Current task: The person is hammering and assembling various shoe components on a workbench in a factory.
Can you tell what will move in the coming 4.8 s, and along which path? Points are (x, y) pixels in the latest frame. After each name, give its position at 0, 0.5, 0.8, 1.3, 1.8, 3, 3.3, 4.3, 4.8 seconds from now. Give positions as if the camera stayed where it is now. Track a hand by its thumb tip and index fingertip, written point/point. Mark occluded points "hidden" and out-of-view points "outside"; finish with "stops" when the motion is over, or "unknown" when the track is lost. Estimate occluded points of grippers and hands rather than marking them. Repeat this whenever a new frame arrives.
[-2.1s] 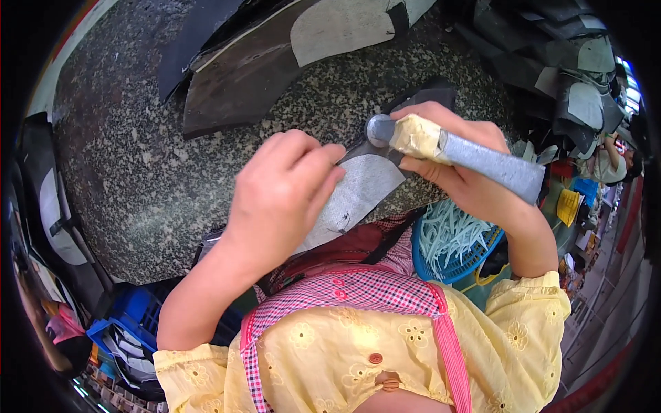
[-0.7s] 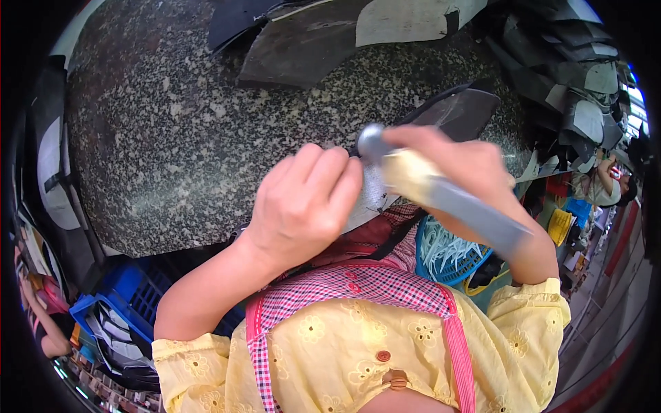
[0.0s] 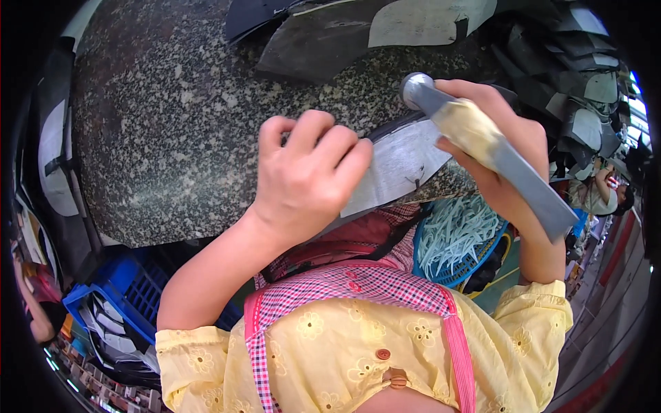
metal hammer with taped wooden handle: (470, 132) (441, 169) (440, 135) (409, 176) (395, 184) (363, 181) (357, 189) (348, 191) (404, 166)
dark shoe upper piece with white patch: (393, 165) (388, 174) (392, 170) (383, 173) (395, 156) (388, 152) (391, 148) (379, 149) (361, 182)
left hand: (348, 163)/(357, 150) (338, 176)/(354, 158) (325, 176)/(340, 160) (314, 176)/(323, 163) (302, 189)/(321, 171) (282, 187)/(291, 174) (279, 192)/(284, 181) (274, 199)/(270, 183) (278, 203)/(278, 188)
right hand: (431, 148)/(427, 95) (413, 162)/(405, 121) (415, 151)/(400, 107) (399, 198)/(383, 145) (392, 205)/(381, 155) (375, 199)/(362, 161) (373, 196)/(352, 157) (361, 206)/(327, 166) (339, 189)/(329, 139)

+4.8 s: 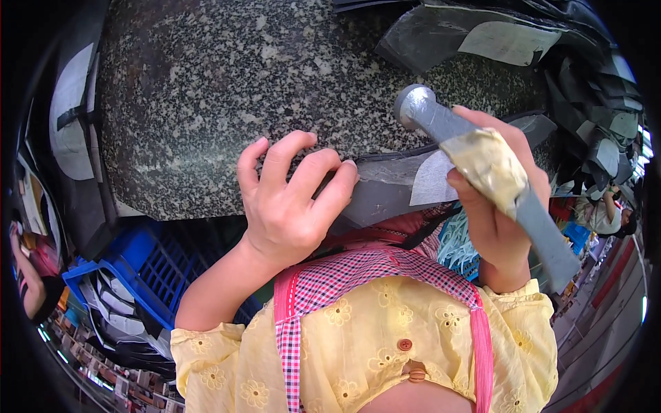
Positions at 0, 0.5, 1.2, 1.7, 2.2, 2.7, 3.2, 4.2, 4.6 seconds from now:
metal hammer with taped wooden handle: (485, 168) (456, 187) (524, 164) (501, 148) (489, 144) (488, 142) (511, 120) (472, 22) (508, 45)
dark shoe upper piece with white patch: (439, 176) (420, 187) (461, 170) (56, 75) hidden hidden hidden hidden hidden
dark shoe upper piece with white patch: hidden hidden hidden hidden hidden outside outside hidden (440, 107)
stack of dark shoe upper pieces: (480, 36) (480, 36) (480, 36) (480, 36) (538, 15) (533, 1) outside outside outside
left hand: (338, 186)/(346, 170) (342, 190)/(347, 171) (405, 176)/(427, 145) unknown
right hand: (419, 180)/(422, 131) (412, 187)/(406, 140) (490, 171)/(496, 151) (484, 149)/(474, 145) (475, 152)/(462, 145) (474, 152)/(463, 148) (497, 128)/(489, 112) (463, 41)/(484, 27) (499, 54)/(505, 48)

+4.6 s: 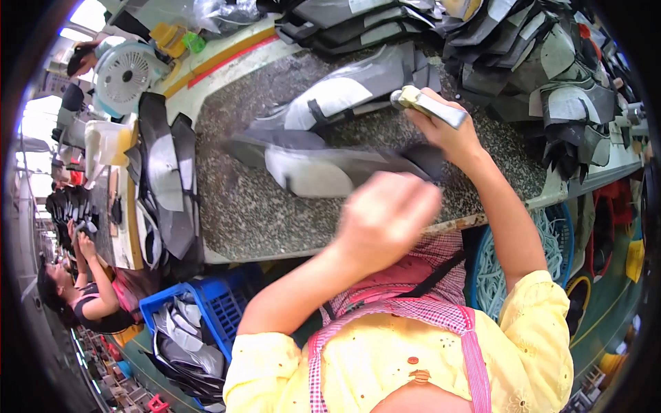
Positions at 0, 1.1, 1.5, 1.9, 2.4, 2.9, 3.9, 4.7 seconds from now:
metal hammer with taped wooden handle: (413, 99) (467, 179) (501, 159) (446, 201) (451, 216) (457, 184) (441, 186) (435, 183)
dark shoe upper piece with white patch: (315, 170) (343, 213) (386, 277) (365, 225) (373, 233) (371, 234) (379, 232) (383, 236)
left hand: (406, 204)/(416, 189) (336, 211)/(326, 171) (363, 269)/(351, 258) (350, 195)/(344, 185) (405, 189)/(409, 176) (398, 192)/(405, 180) (391, 198)/(397, 179) (388, 205)/(396, 187)
right hand: (407, 111)/(416, 102) (454, 193)/(459, 177) (485, 172)/(487, 154) (450, 213)/(453, 196) (455, 223)/(460, 208) (451, 204)/(452, 186) (436, 199)/(444, 180) (438, 195)/(441, 177)

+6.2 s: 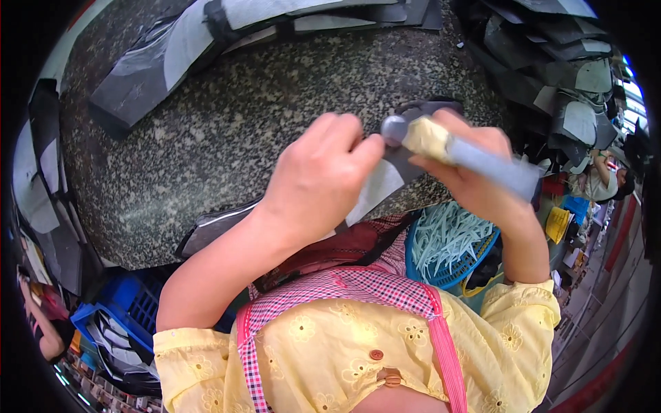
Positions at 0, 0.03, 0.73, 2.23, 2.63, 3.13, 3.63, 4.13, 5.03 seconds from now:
metal hammer with taped wooden handle: (429, 139) (430, 138) (418, 174) (372, 188) (353, 186) (430, 140) (413, 170) (408, 175) (355, 214)
dark shoe upper piece with white patch: (367, 193) (367, 191) (359, 195) (326, 215) (325, 218) (387, 177) (390, 187) (380, 196) (396, 165)
left hand: (359, 159)/(375, 142) (359, 159)/(372, 142) (337, 174)/(346, 159) (288, 214)/(292, 202) (277, 225)/(281, 211) (323, 189)/(339, 174) (317, 197)/(328, 180) (299, 202)/(313, 186) (276, 204)/(283, 189)
right hand: (413, 156)/(432, 141) (414, 155)/(433, 140) (415, 170)/(426, 155) (364, 202)/(384, 184) (341, 210)/(356, 193) (423, 173)/(434, 145) (400, 191)/(410, 169) (395, 193)/(411, 172) (364, 211)/(371, 193)

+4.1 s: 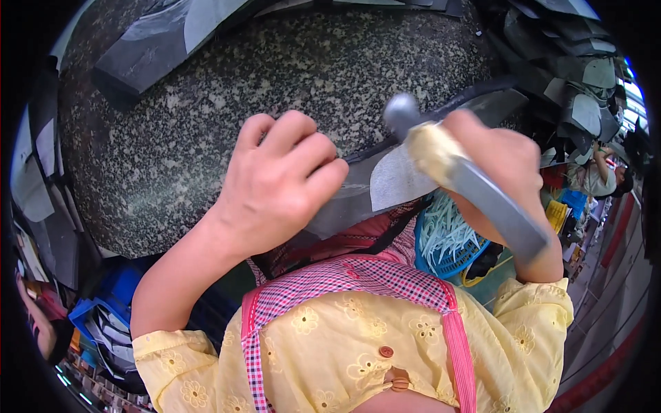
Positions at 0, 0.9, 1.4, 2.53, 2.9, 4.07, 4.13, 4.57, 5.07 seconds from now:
metal hammer with taped wooden handle: (436, 154) (382, 192) (359, 184) (356, 181) (349, 163) (465, 81) (465, 57) outside outside
dark shoe upper piece with white patch: (403, 176) (421, 144) (422, 137) (424, 139) (434, 130) hidden hidden hidden hidden
dark shoe upper piece with white patch: (212, 15) (212, 15) (212, 15) (212, 15) (212, 15) (212, 15) (212, 15) outside hidden
left hand: (319, 181)/(335, 164) (295, 183)/(305, 167) (289, 188)/(296, 162) (294, 196)/(298, 183) (295, 204)/(286, 194) unknown
right hand: (421, 172)/(439, 151) (390, 190)/(401, 170) (371, 197)/(380, 178) (364, 190)/(370, 173) (353, 184)/(366, 159) (443, 98)/(429, 81) (446, 76)/(431, 62) (455, 3)/(457, 2) outside

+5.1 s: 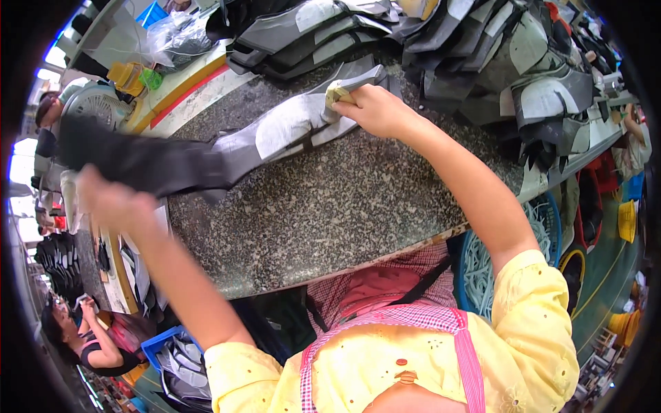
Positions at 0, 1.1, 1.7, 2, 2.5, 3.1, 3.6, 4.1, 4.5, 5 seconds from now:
metal hammer with taped wooden handle: (340, 94) (415, 222) (402, 213) (408, 207) (407, 213) (391, 221) (383, 214) (402, 182) (405, 205) (398, 229)
dark shoe upper piece with white patch: (150, 165) (343, 286) (359, 293) (371, 292) (317, 295) (377, 281) (380, 279) (408, 244) (405, 253) (397, 262)
left hand: (115, 178)/(93, 166) (361, 218)/(361, 204) (351, 228)/(357, 213) (355, 233)/(363, 215) (358, 243)/(360, 222) (344, 244)/(350, 226) (340, 250)/(347, 237) (364, 215)/(368, 199) (361, 230)/(364, 214) (348, 239)/(350, 222)
right hand: (332, 108)/(332, 100) (411, 241)/(410, 223) (397, 228)/(399, 209) (395, 219)/(399, 202) (391, 229)/(394, 212) (393, 232)/(395, 217) (389, 228)/(389, 209) (393, 201)/(406, 185) (398, 208)/(401, 190) (384, 235)/(395, 218)

